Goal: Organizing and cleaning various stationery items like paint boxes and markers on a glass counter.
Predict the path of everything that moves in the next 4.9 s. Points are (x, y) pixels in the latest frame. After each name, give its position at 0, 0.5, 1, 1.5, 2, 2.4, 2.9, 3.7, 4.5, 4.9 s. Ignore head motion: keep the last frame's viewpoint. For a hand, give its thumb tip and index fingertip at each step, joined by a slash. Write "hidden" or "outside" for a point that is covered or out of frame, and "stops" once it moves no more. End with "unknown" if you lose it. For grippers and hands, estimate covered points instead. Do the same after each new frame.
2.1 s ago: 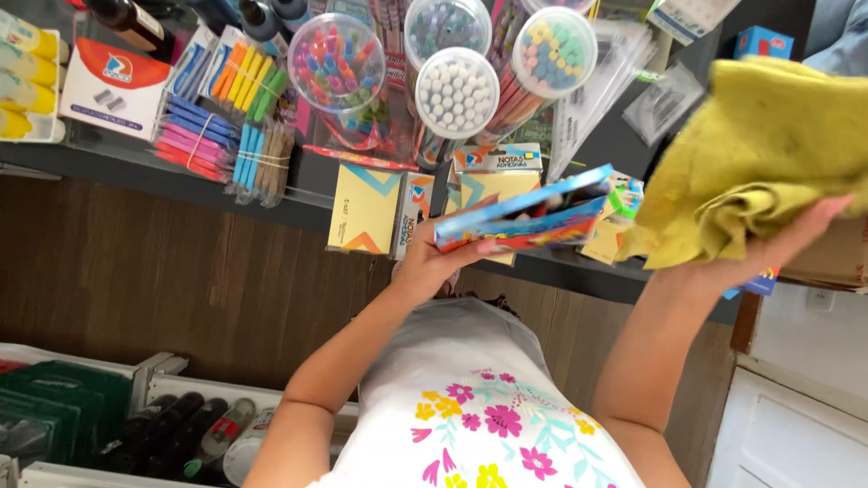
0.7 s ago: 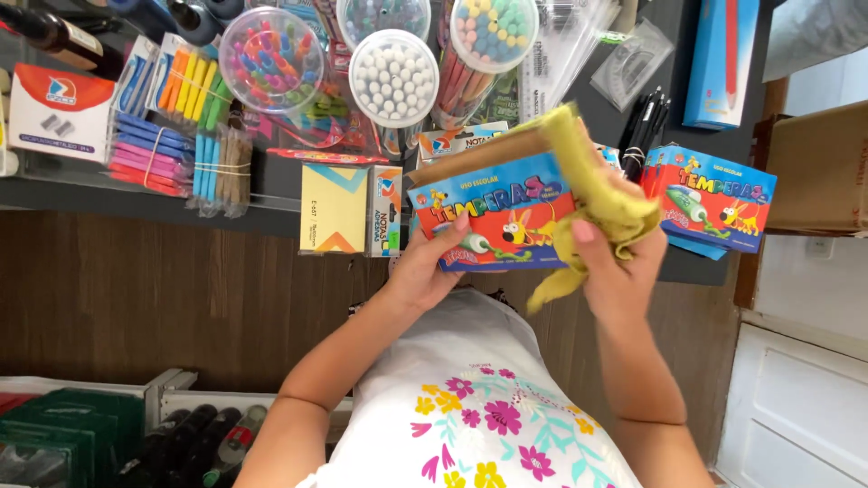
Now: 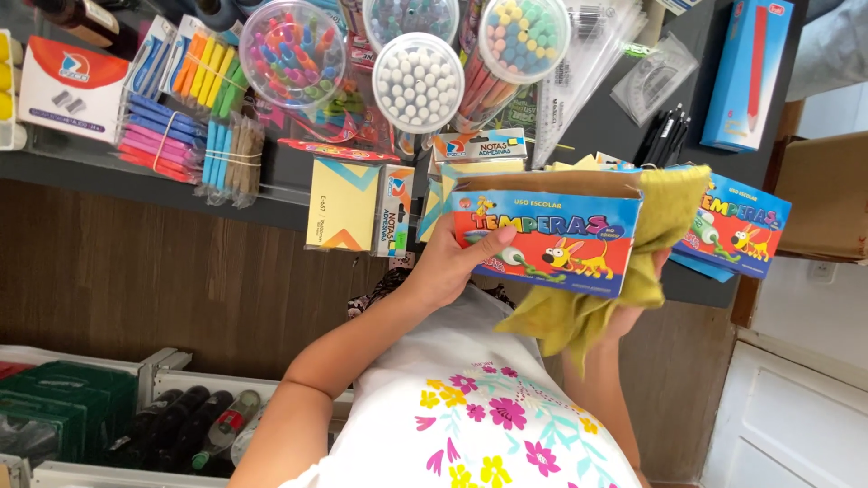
blue and red Temperas paint box: (545, 236) (517, 253) (484, 230) (483, 214) (500, 206) (493, 194) (487, 188) (492, 187) stops
yellow cleaning cloth: (617, 278) (558, 324) (619, 243) (649, 94) stops
left hand: (509, 236)/(507, 215) (492, 242)/(490, 228) (459, 234)/(461, 241) (443, 239)/(435, 222) (484, 225)/(479, 185) (475, 217)/(474, 192) stops
right hand: (630, 254)/(623, 234) (591, 307)/(604, 263) (626, 247)/(638, 211) (617, 156)/(648, 78) (536, 216)/(571, 173) (755, 203)/(826, 156) (818, 238)/(821, 207) (777, 218)/(768, 200) outside outside

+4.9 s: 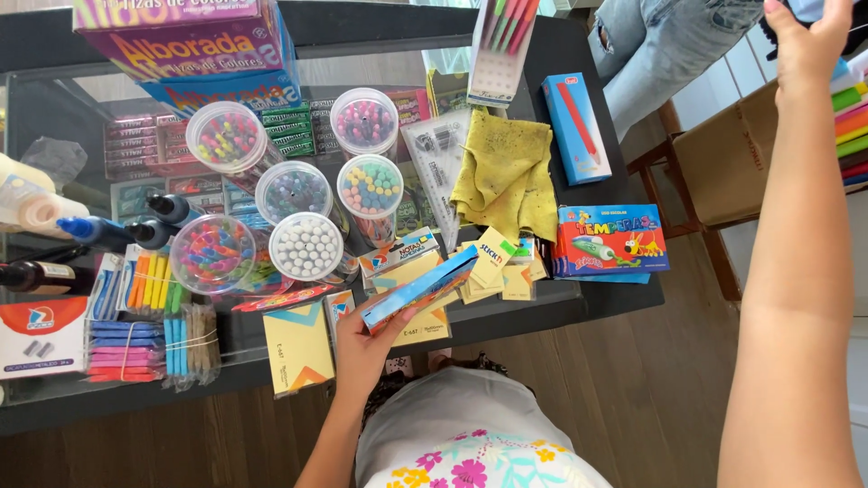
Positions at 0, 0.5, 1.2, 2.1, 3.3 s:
blue and red Temperas paint box: (420, 289) (427, 285) (442, 290) (435, 305) (481, 259)
left hand: (411, 310)/(407, 289) (412, 308)/(406, 291) (432, 311)/(414, 288) (394, 331)/(366, 336) (424, 324)/(415, 296)
right hand: outside (708, 37)/outside (487, 267)/(488, 227) (492, 280)/(511, 275) (523, 226)/(530, 213)

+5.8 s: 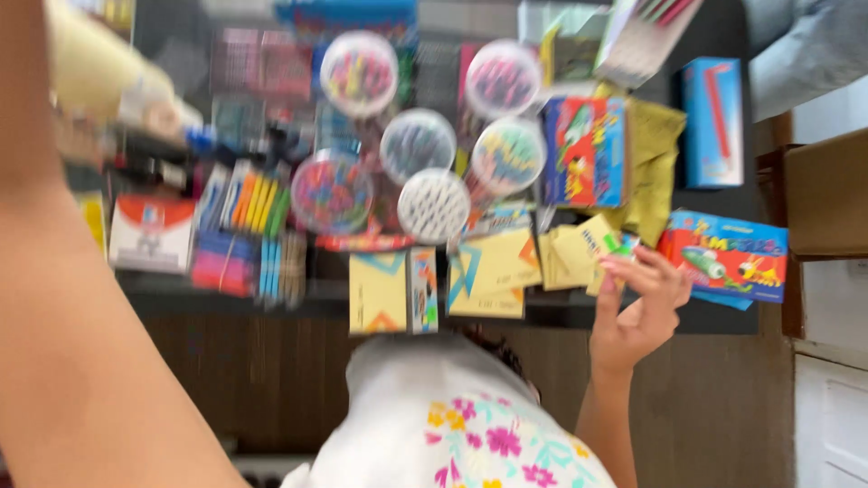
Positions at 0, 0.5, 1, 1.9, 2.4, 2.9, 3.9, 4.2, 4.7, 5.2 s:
purple Alborada chalk box: hidden hidden (445, 459) (519, 307) (577, 310) (650, 301) (709, 319) (709, 310) (711, 305) (705, 302)
yellow sticky notes pack: (392, 291) (392, 291) (392, 291) (392, 291) (392, 291) (399, 343) (512, 283) (505, 291) (488, 272) (484, 278)
stack of yellow sticky note packs: (492, 264) (492, 264) (492, 264) (492, 264) (492, 264) (492, 264) (492, 264) (492, 264) (479, 280) (483, 283)
right hand: (602, 270)/(605, 273) (626, 426)/(515, 302) (535, 464)/(473, 350) (587, 286)/(572, 228) (640, 308)/(622, 250) (728, 324)/(713, 275) (791, 361)/(774, 314) (793, 353)/(779, 310) (792, 345)/(777, 303) (787, 343)/(775, 306)

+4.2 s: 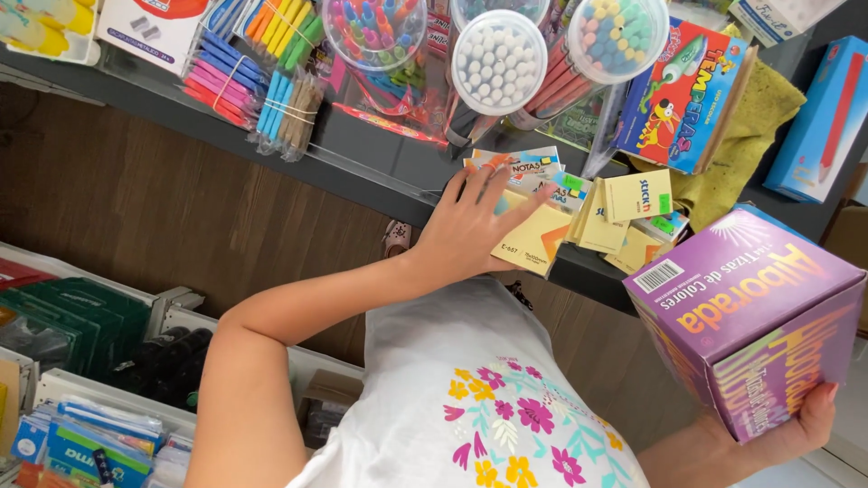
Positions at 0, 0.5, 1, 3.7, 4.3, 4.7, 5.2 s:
purple Alborada chalk box: (746, 319) (754, 313) (744, 310) (674, 347) (539, 235) (542, 197) (530, 194)
yellow sticky notes pack: (537, 224) (526, 198) (520, 202) hidden outside stops
stack of yellow sticky note packs: (515, 179) (514, 202) (516, 207) hidden outside stops
left hand: (525, 270)/(546, 188) (534, 280)/(547, 178) (508, 218)/(558, 200) (544, 378)/(612, 298) (503, 276)/(448, 183) (493, 242)/(451, 149) (441, 222)/(381, 235)
right hand: (827, 388)/(823, 343) (836, 379)/(828, 335) (822, 377)/(818, 338) (772, 399)/(761, 362) (608, 217)/(611, 174) (604, 180)/(617, 147) (638, 235)/(627, 222)

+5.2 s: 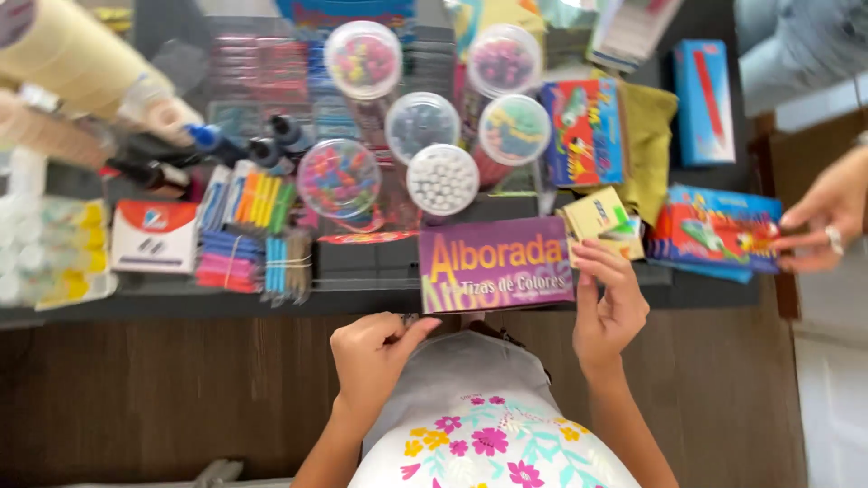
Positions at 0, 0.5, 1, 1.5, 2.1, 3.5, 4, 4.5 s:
blue and red Temperas paint box: (585, 133) (585, 133) (585, 133) (585, 133) (590, 128) (679, 294) (562, 324) (563, 346)
orange paint tube: hidden (745, 234) (737, 239) (732, 243) (665, 104) outside (707, 360) (695, 345)
left hand: (435, 320)/(389, 352) (460, 324)/(430, 353) (464, 341)/(427, 368) (594, 332)/(535, 348) (607, 158)/(574, 91) (668, 276)/(617, 215) (531, 303)/(520, 265) (534, 323)/(527, 285)
right hand: (589, 272)/(577, 264) (666, 272)/(655, 264) (700, 207)/(700, 186) (730, 245)/(738, 220) (653, 119)/(658, 117) outside (709, 371)/(654, 348) (689, 363)/(635, 323)

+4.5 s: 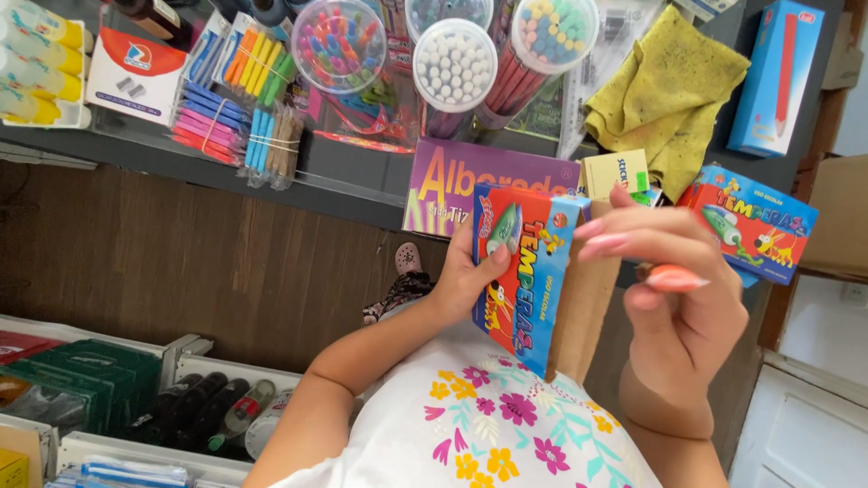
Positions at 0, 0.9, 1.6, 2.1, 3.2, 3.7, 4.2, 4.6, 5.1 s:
blue and red Temperas paint box: (529, 278) (517, 253) (538, 261) (539, 257) (503, 237) (514, 215) (566, 194) (536, 176) (526, 166)
orange paint tube: (670, 278) (602, 367) (606, 316) (587, 289) hidden hidden hidden hidden hidden
left hand: (507, 249)/(512, 213) (494, 216)/(523, 190) (519, 211)/(570, 213) (522, 211)/(556, 205) (469, 226)/(467, 186) (479, 213)/(477, 178) (514, 215)/(497, 177) (473, 196)/(434, 202) (467, 187)/(454, 175)
right hand: (656, 297)/(612, 252) (588, 372)/(600, 358) (589, 313)/(593, 310) (588, 299)/(593, 280) (563, 226)/(566, 236) (626, 256)/(646, 237) (649, 210)/(655, 198) (615, 169)/(640, 169) (600, 165)/(616, 158)

